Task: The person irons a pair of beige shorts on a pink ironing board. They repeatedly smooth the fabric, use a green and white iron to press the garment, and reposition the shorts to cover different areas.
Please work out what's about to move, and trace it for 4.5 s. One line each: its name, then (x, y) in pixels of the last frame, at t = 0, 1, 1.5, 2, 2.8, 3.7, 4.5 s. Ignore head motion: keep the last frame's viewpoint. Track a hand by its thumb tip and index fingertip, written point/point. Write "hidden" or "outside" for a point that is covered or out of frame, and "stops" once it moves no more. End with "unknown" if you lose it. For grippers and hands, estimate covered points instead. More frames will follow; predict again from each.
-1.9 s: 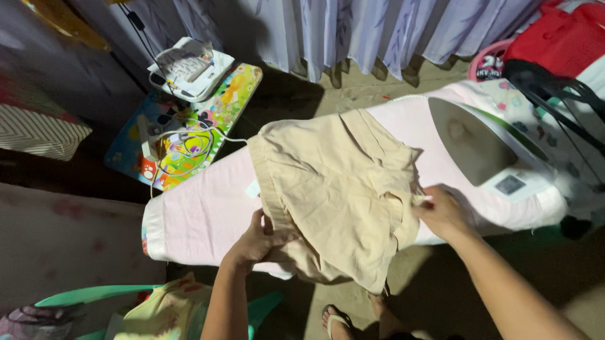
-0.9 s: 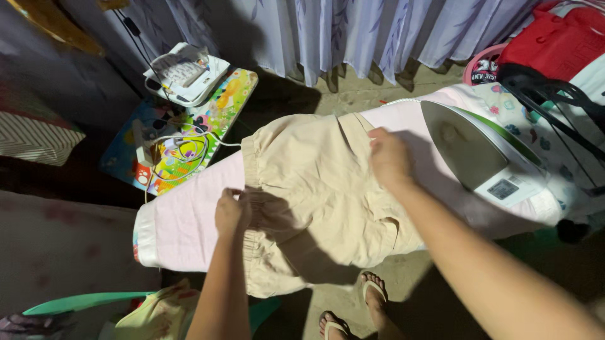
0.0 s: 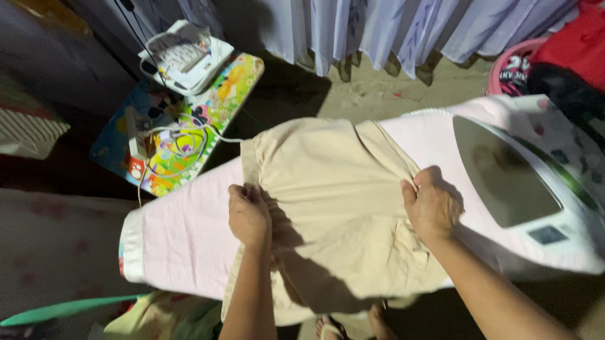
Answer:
beige shorts: (333, 215) (338, 214) (334, 217) (329, 214) (340, 225) (331, 227) (321, 229)
green and white iron: (522, 187) (522, 187) (522, 187) (522, 187) (522, 187) (425, 176) (398, 200)
left hand: (258, 186)/(246, 191) (249, 174)/(226, 163) (258, 210)/(241, 205) (300, 200)/(290, 183) (347, 174)/(324, 145) (273, 204)/(250, 177) (250, 219)/(243, 220)
right hand: (402, 182)/(420, 179) (403, 170)/(416, 157) (432, 212)/(441, 184) (332, 201)/(348, 168) (523, 134)/(519, 134) (412, 156)/(409, 132) (381, 193)/(388, 170)

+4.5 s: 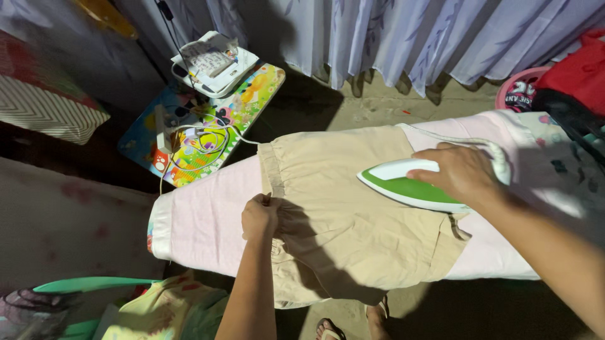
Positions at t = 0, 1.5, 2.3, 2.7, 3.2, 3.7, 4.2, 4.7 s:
green and white iron: (427, 182) (350, 190) (338, 192) (406, 181) (450, 200) (334, 191) (445, 196) (335, 190)
right hand: (409, 177)/(416, 158) (326, 184)/(335, 164) (311, 187)/(322, 170) (381, 170)/(393, 153) (432, 189)/(439, 169) (311, 186)/(320, 172) (432, 181)/(443, 163) (313, 185)/(322, 166)

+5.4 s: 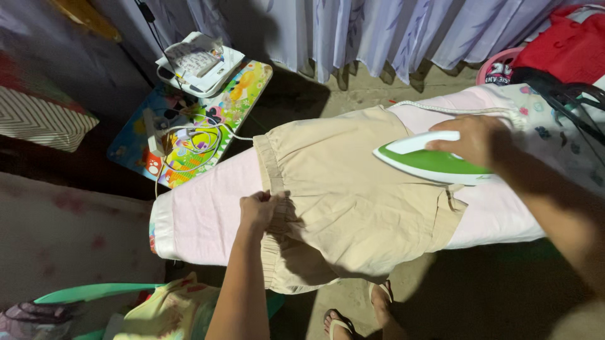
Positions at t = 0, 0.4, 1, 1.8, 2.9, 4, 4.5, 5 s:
beige shorts: (348, 198) (345, 204) (352, 195) (347, 188) (406, 184) (395, 109) outside (377, 83)
green and white iron: (440, 159) (344, 171) (465, 153) (498, 147) (509, 154) stops
left hand: (283, 193)/(273, 200) (279, 207)/(273, 209) (278, 204)/(270, 207) (280, 257)/(263, 265) (346, 116)/(351, 121) (215, 41)/(225, 42) outside (233, 96)/(237, 98)
right hand: (427, 150)/(429, 134) (322, 170)/(327, 153) (446, 139)/(457, 125) (506, 116)/(499, 132) (408, 240)/(398, 247) (556, 45)/outside outside (495, 62)/(504, 15)

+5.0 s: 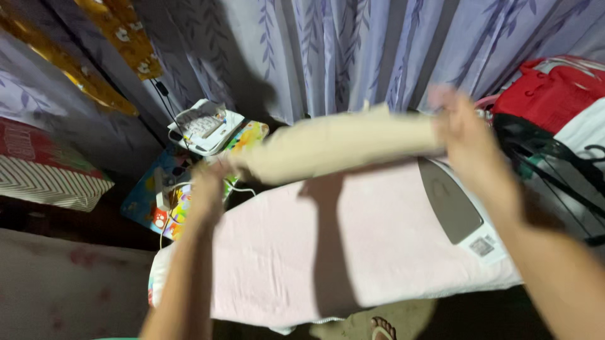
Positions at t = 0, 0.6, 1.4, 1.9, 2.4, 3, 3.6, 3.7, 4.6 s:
beige shorts: (340, 146) (359, 218) (355, 221) (349, 214) (350, 212) (347, 209) (351, 215) (351, 218) (357, 213)
green and white iron: (465, 210) (465, 210) (465, 210) (465, 210) (465, 210) (465, 210) (477, 198) (477, 198) (383, 239)
left hand: (226, 161)/(231, 161) (296, 272)/(299, 273) (289, 194)/(287, 207) (300, 198)/(276, 193) (311, 237)/(272, 220) (303, 250)/(277, 224) (402, 230)/(383, 207) (426, 233)/(407, 209) (309, 262)/(304, 268)
right hand: (435, 127)/(434, 92) (450, 261)/(454, 237) (401, 168)/(417, 158) (374, 173)/(373, 164) (387, 223)/(398, 197) (401, 245)/(416, 219) (493, 182)/(492, 173) (496, 191)/(491, 178) (358, 244)/(355, 226)

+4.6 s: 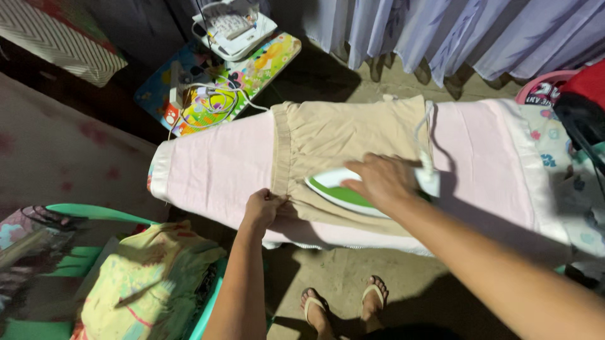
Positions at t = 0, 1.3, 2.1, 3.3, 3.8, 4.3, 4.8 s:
beige shorts: (352, 159) (337, 164) (338, 165) (339, 163) (343, 170) (338, 162) (345, 170)
green and white iron: (371, 191) (408, 215) (410, 223) (355, 192) (399, 185) (350, 179) (421, 173)
left hand: (287, 195)/(281, 200) (270, 209)/(263, 211) (270, 210)/(263, 213) (275, 182)/(267, 186) stops
right hand: (343, 188)/(345, 169) (391, 207)/(394, 189) (391, 213)/(398, 194) (326, 184)/(336, 166) (374, 177)/(384, 156) (324, 174)/(331, 156) (399, 161)/(407, 144)

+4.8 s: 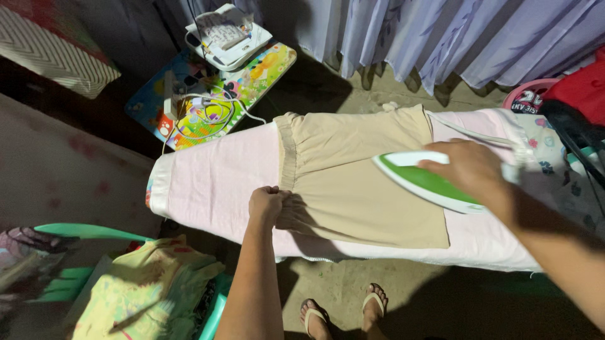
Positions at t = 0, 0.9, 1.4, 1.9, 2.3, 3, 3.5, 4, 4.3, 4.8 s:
green and white iron: (442, 179) (414, 153) (376, 146) (429, 141) (422, 138) (433, 143) (373, 155) (362, 156) (376, 157) (452, 158)
left hand: (287, 192)/(282, 196) (288, 154)/(281, 160) (286, 154)/(282, 161) (287, 156)/(282, 164) (287, 155)/(282, 162) (290, 180)/(285, 180) (290, 189)/(284, 192) stops
right hand: (420, 168)/(426, 150) (392, 142)/(397, 127) (354, 141)/(355, 125) (404, 123)/(417, 112) (401, 124)/(406, 111) (408, 128)/(416, 112) (347, 145)/(355, 128) (335, 146)/(343, 133) (348, 148)/(359, 134) (427, 140)/(437, 129)

